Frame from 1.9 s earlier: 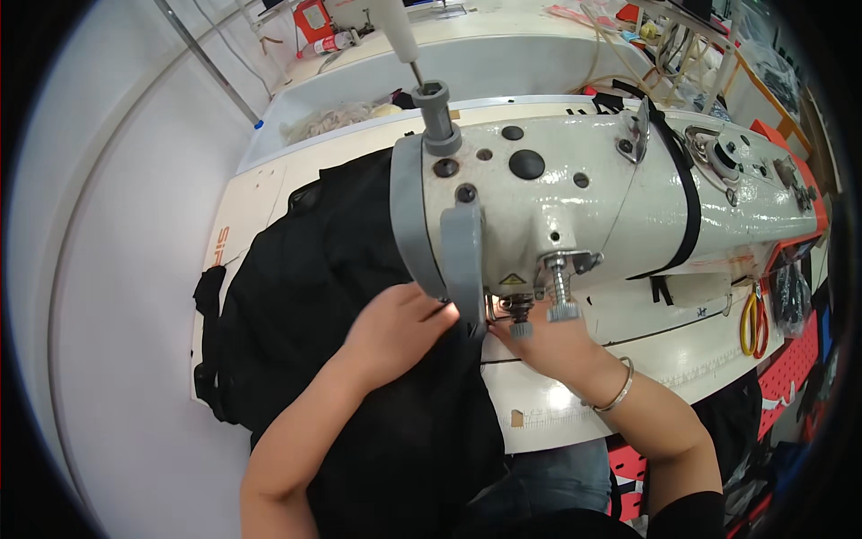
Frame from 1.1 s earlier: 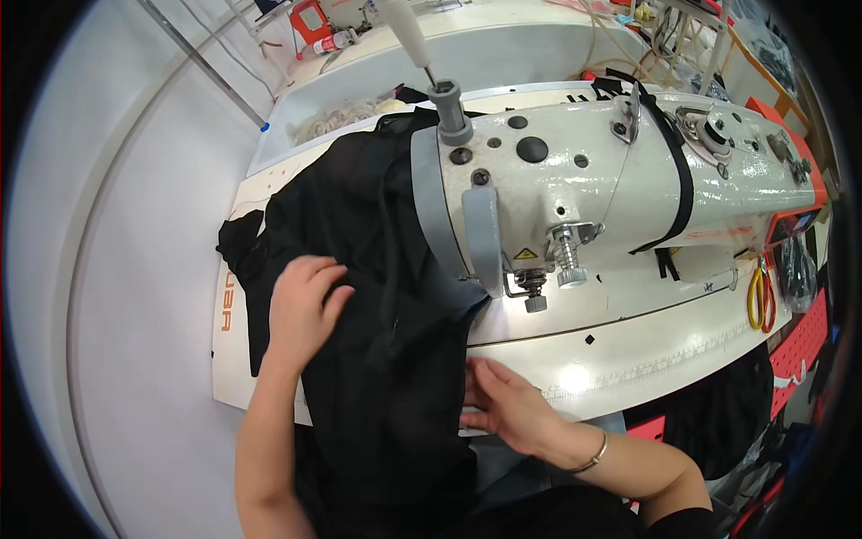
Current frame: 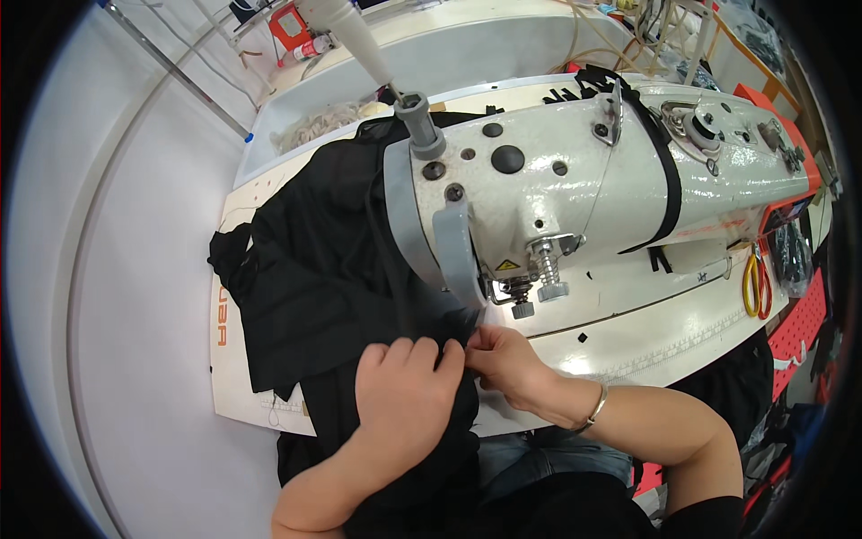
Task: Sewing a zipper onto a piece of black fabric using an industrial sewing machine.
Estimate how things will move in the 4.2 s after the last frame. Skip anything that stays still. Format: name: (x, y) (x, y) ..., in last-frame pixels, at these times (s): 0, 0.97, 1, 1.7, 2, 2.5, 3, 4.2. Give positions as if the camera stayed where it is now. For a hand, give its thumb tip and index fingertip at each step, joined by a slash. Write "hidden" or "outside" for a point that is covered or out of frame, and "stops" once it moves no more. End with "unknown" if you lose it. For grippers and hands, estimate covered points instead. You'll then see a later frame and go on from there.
left hand: (444, 368)/(449, 348) (453, 382)/(456, 356) (453, 382)/(457, 358) (457, 383)/(461, 364) (463, 380)/(463, 360) (460, 365)/(467, 348) (467, 347)/(473, 335) (465, 365)/(471, 353)
right hand: (451, 351)/(459, 354) (475, 349)/(473, 360) (476, 350)/(475, 361) (489, 366)/(471, 341) (489, 349)/(473, 343) (505, 349)/(493, 346) (504, 349)/(503, 350) (526, 361)/(524, 360)

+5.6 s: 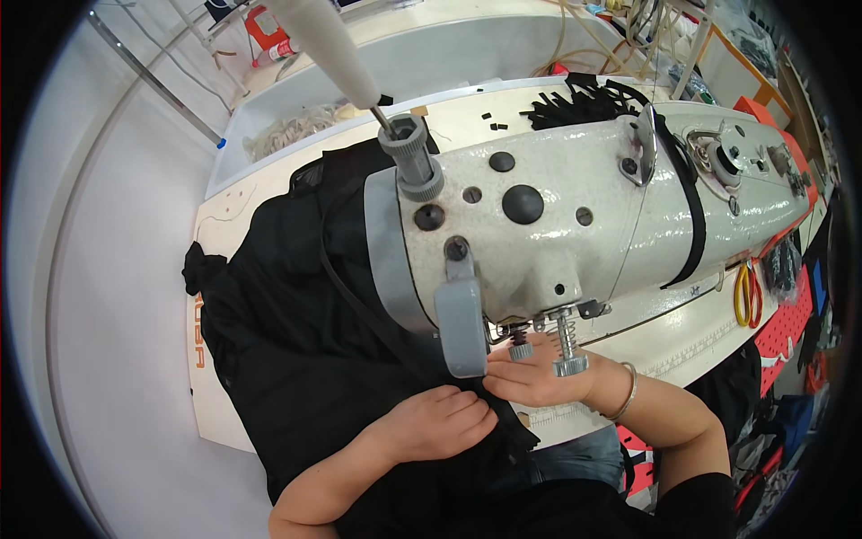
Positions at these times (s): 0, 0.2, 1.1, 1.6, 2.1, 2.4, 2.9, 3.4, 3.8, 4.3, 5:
black garment with zipper: (343, 357) (341, 348) (340, 344) (343, 341) (341, 338) (346, 324) (343, 324) (337, 327) stops
left hand: (473, 423)/(484, 416) (464, 396)/(471, 385) (470, 372)/(468, 357) (460, 340)/(458, 326) (458, 339)/(460, 329) (451, 340)/(459, 330) (452, 344)/(465, 332) (467, 334)/(477, 313) (461, 349)/(469, 323) (469, 345)/(473, 319) (452, 350)/(460, 329)
right hand: (507, 382)/(498, 380) (508, 383)/(501, 382) (513, 377)/(508, 379) (496, 364)/(484, 352) (492, 351)/(476, 339) (512, 350)/(487, 330) (517, 350)/(492, 319) (513, 331)/(486, 288) (494, 339)/(469, 305) (492, 327)/(466, 292) (504, 347)/(472, 301)

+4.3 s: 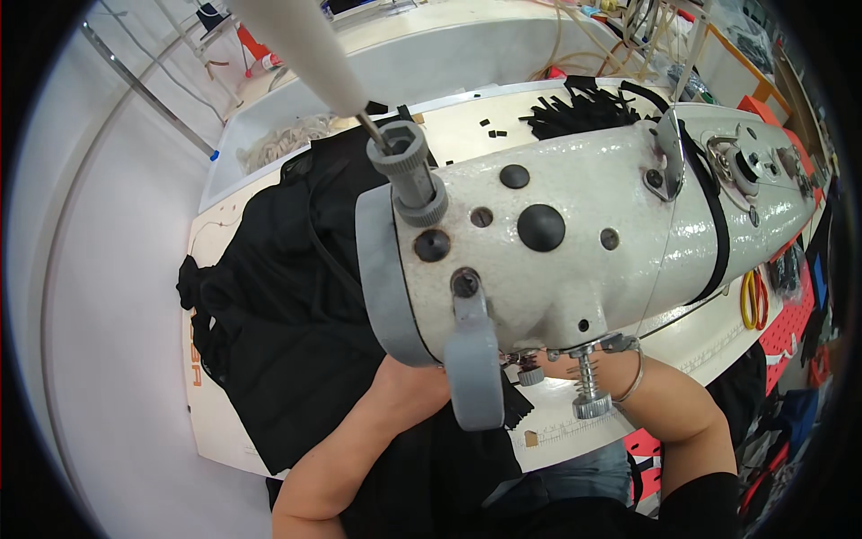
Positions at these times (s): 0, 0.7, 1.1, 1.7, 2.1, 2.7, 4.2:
black garment with zipper: (337, 348) (332, 349) (330, 351) (332, 348) (334, 341) (330, 335) (306, 429)
left hand: (474, 363)/(478, 336) (456, 367)/(463, 346) (460, 361)/(473, 338) (460, 360)/(475, 337) (458, 349)/(469, 321) (451, 342)/(468, 316) (388, 465)/(396, 454)
right hand: (498, 344)/(470, 308) (510, 365)/(476, 317) (510, 362)/(475, 317) (515, 364)/(479, 312) (505, 360)/(477, 310) (504, 353)/(472, 313) (466, 443)/(443, 430)

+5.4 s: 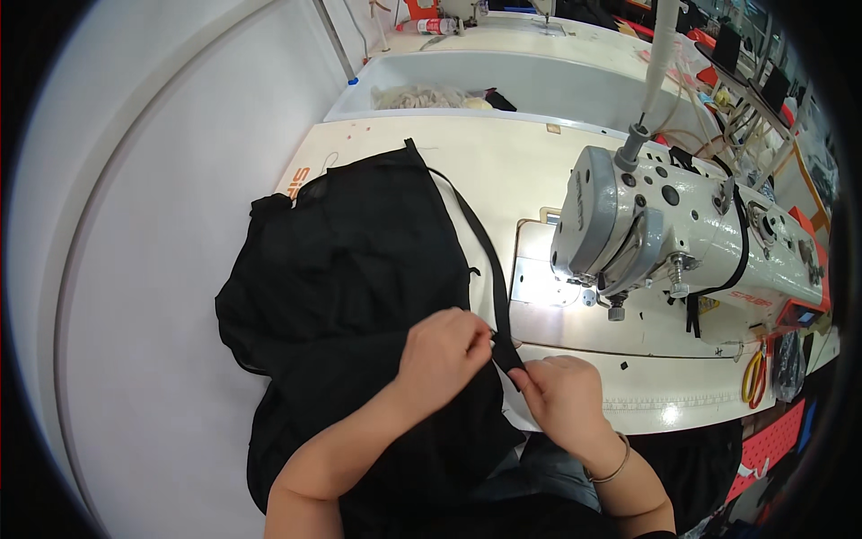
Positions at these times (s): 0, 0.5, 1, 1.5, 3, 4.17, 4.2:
black garment with zipper: (370, 337) (366, 328) (381, 358) (370, 323) (142, 203) (376, 318) (374, 320)
left hand: (486, 339)/(480, 334) (467, 345)/(463, 340) (431, 277)/(425, 276) (469, 375)/(493, 323) (56, 370)/(41, 346) (382, 362)/(381, 353) (384, 358)/(383, 349)
right hand: (515, 376)/(533, 383) (511, 411)/(534, 420) (515, 432)/(534, 438) (530, 427)/(546, 428) outside (594, 331)/(558, 325) (548, 359)/(516, 343)

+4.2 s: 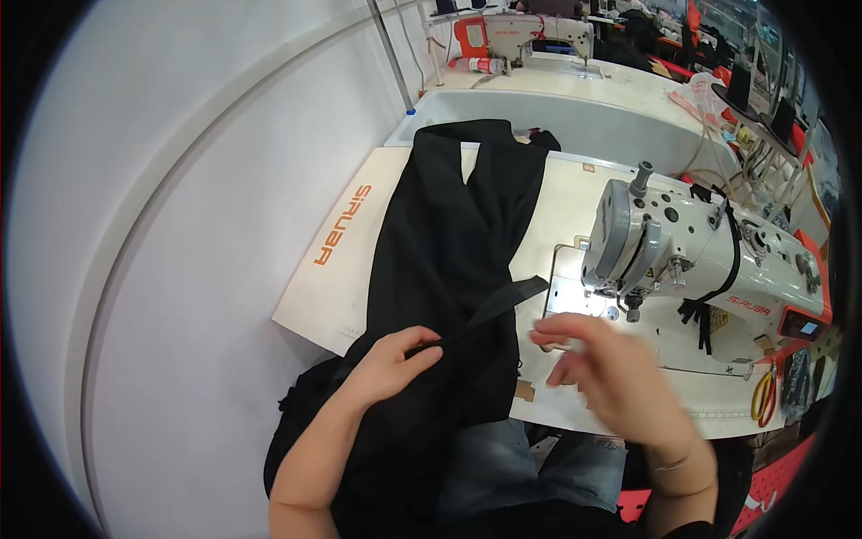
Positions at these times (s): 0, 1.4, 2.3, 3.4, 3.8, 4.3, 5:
black garment with zipper: (434, 317) (436, 309) (433, 310) (431, 314) (430, 313) (438, 306) (449, 295)
white-handled awl: hidden (463, 362) (463, 363) (471, 366) (472, 367) (548, 291) (663, 134)
left hand: (439, 350)/(438, 344) (418, 353)/(422, 343) (423, 358)/(422, 352) (451, 364)/(448, 358) (449, 358)/(448, 352) (434, 338)/(432, 333) (430, 348)/(428, 341)
right hand: (585, 330)/(562, 318) (480, 376)/(463, 356) (477, 374)/(467, 367) (471, 384)/(478, 376) (470, 379)/(482, 378) (636, 356)/(631, 337) (686, 155)/(674, 147)

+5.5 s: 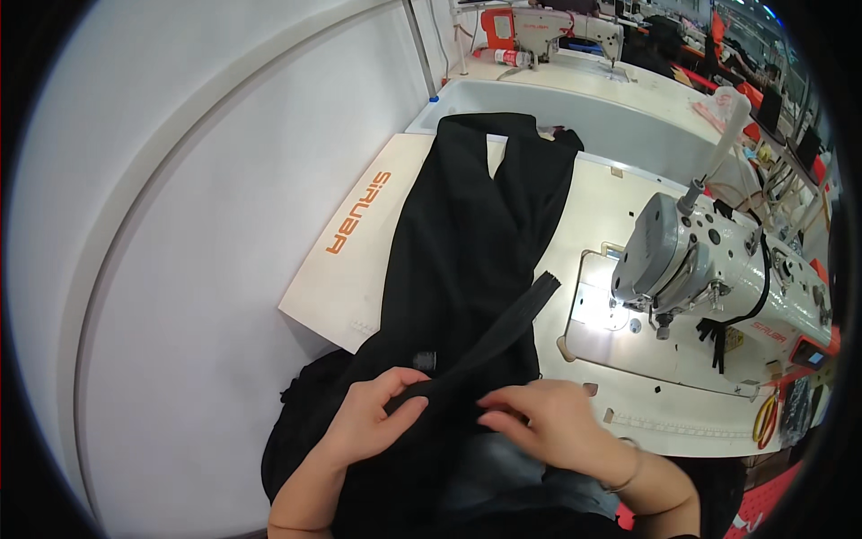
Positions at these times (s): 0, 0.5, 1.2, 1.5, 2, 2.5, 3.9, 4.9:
black garment with zipper: (451, 323) (456, 324) (468, 313) (469, 307) (470, 307) (471, 305) (480, 286) (478, 288)
left hand: (423, 402)/(425, 381) (450, 417)/(452, 408) (459, 425)/(459, 418) (457, 434)/(456, 425) (448, 492)/(456, 453) (517, 295)/(511, 303) (517, 316)/(511, 316) (511, 290)/(512, 291)
right hand: (486, 422)/(492, 400) (464, 419)/(476, 409) (527, 311)/(536, 307) (537, 284)/(544, 285) (551, 290)/(532, 296) (539, 302)/(526, 294) (527, 319)/(522, 322) (522, 323)/(522, 329)

